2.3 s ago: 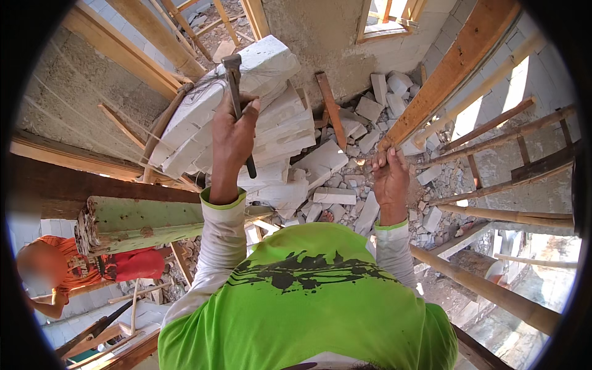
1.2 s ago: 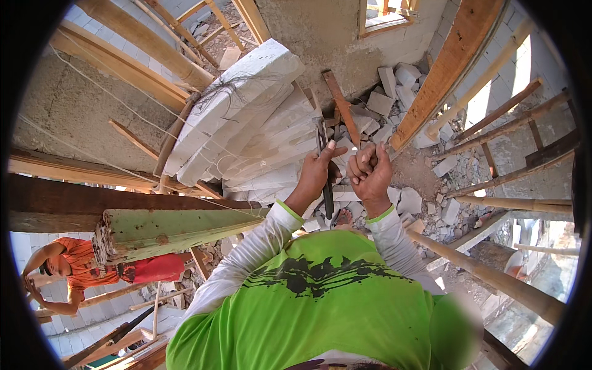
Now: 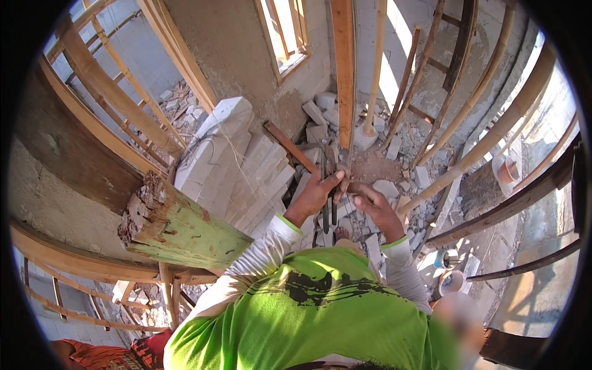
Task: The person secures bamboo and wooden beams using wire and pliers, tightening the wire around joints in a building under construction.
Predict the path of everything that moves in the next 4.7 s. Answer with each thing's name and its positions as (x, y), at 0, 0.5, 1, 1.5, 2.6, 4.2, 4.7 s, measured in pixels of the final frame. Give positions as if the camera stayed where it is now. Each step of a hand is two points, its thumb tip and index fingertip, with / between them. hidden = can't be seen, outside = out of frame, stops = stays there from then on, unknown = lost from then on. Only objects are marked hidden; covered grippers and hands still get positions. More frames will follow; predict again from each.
black-handled steel pincer pliers: (328, 183) (312, 182) (305, 175) (297, 167) (277, 170) (245, 160) (230, 154)
length of thin tie wire: hidden hidden hidden hidden hidden (235, 120) (236, 135)
left hand: (341, 173)/(347, 178) (324, 162)/(327, 167) (320, 172)/(319, 176) (311, 148)/(309, 149) (277, 156)/(284, 163) (241, 143)/(244, 148) (219, 142)/(225, 150)
right hand: (358, 201)/(351, 191) (342, 183)/(339, 184) (324, 191)/(322, 193) (318, 163)/(312, 165) (333, 127)/(327, 131) (240, 120)/(242, 117) (241, 128)/(246, 126)

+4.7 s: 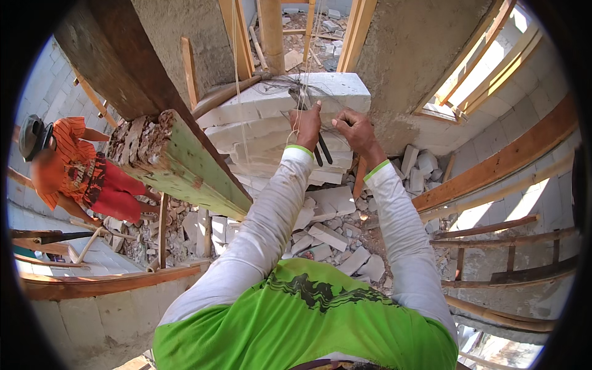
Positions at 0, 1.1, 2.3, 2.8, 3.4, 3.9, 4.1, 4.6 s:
black-handled steel pincer pliers: (310, 122) hidden (335, 176) (315, 200) (362, 238) (391, 254) (394, 256) (424, 260)
length of thin tie wire: (328, 118) (338, 106) (394, 226) (324, 243) (361, 272) (397, 274) (410, 279) (421, 274)
left hand: (314, 104)/(310, 115) (314, 78)/(298, 81) (363, 167)/(358, 173) (341, 193)/(339, 201) (385, 236)/(376, 241) (406, 257)/(404, 255) (409, 261)/(404, 260) (436, 269)/(432, 265)
right hand: (334, 123)/(341, 125) (364, 126)/(368, 138) (435, 285)/(432, 269) (318, 276)/(323, 267) (343, 305)/(351, 298) (393, 290)/(391, 283) (412, 299)/(409, 293) (415, 281)/(413, 274)

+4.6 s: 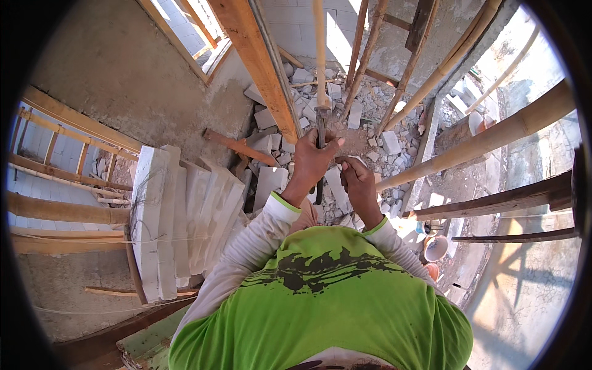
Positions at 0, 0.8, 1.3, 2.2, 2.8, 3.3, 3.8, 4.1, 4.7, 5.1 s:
black-handled steel pincer pliers: (321, 150) (333, 153) (307, 148) (317, 35) (280, 20) (302, 22) (326, 6) (314, 15) (265, 23) (208, 25)
length of thin tie wire: (339, 155) (343, 136) (340, 132) (328, 33) (286, 3) (298, 12) (320, 3) (318, 14) (306, 26) (289, 16)
left hand: (338, 138)/(333, 140) (351, 147)/(350, 147) (321, 124)/(323, 126) (321, 26)/(321, 28) (276, 9)/(278, 11) (301, 12)/(298, 15) (333, 6)/(327, 10) (320, 14)/(317, 21) (257, 15)/(260, 16) (190, 14)/(198, 11)
right hand: (344, 165)/(337, 163) (352, 121)/(347, 111) (359, 136)/(348, 140) (343, 35)/(334, 41) outside/(295, 3) (302, 12)/(299, 15) (326, 7)/(323, 9) (320, 19)/(318, 18) (347, 42)/(348, 48) (345, 29)/(343, 35)

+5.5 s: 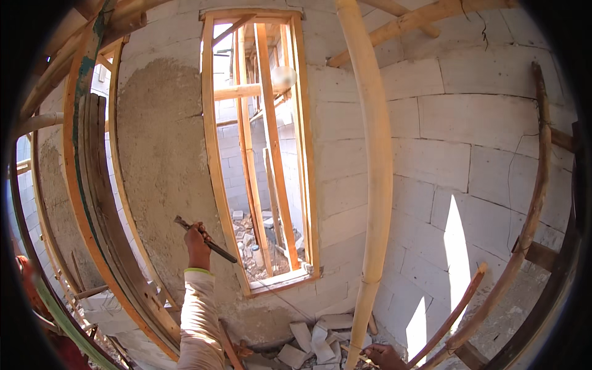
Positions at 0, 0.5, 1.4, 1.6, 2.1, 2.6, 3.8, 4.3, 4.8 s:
black-handled steel pincer pliers: (205, 240) (213, 218) (239, 253) (237, 263) (284, 353) (295, 331) (312, 253) (340, 237) (338, 231)
length of thin tie wire: (282, 300) (285, 282) (275, 316) (280, 313) (316, 347) (307, 342) (341, 231) (364, 227) (350, 251)
left hand: (196, 222)/(200, 223) (207, 203)/(211, 203) (236, 235)/(238, 238) (238, 244)/(241, 247) (298, 336)/(298, 344) (304, 318)/(304, 322) (319, 244)/(321, 245) (345, 231)/(347, 230) (347, 220)/(348, 223)
right hand: (362, 358)/(361, 349) (372, 345)/(365, 349) outside outside (327, 367)/(324, 368) (310, 360)/(309, 361) (336, 263)/(334, 265) (346, 260)/(343, 263) (355, 264)/(352, 270)

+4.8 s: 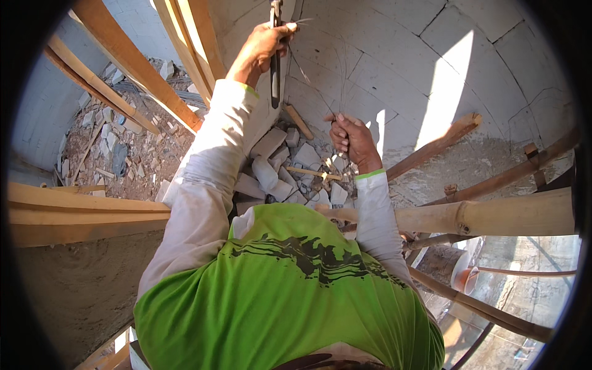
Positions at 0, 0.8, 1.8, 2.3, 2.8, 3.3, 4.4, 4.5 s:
black-handled steel pincer pliers: (276, 51) (292, 15) (323, 67) (296, 39) (278, 54) (304, 30) (368, 51) (370, 51)
length of thin tie wire: (319, 88) (326, 61) (377, 85) (356, 68) (311, 87) (368, 76) (425, 85) (426, 86)
left hand: (293, 25)/(294, 31) outside/(305, 5) (329, 33)/(330, 47) (318, 7)/(326, 12) outside (328, 10)/(329, 15) (407, 28)/(406, 30) (409, 29)/(407, 31)
right hand: (340, 114)/(327, 120) (342, 118)/(340, 110) (409, 135)/(402, 129) (391, 102)/(384, 104) (335, 121)/(328, 128) (410, 138)/(388, 139) (437, 131)/(429, 125) (438, 130)/(428, 122)

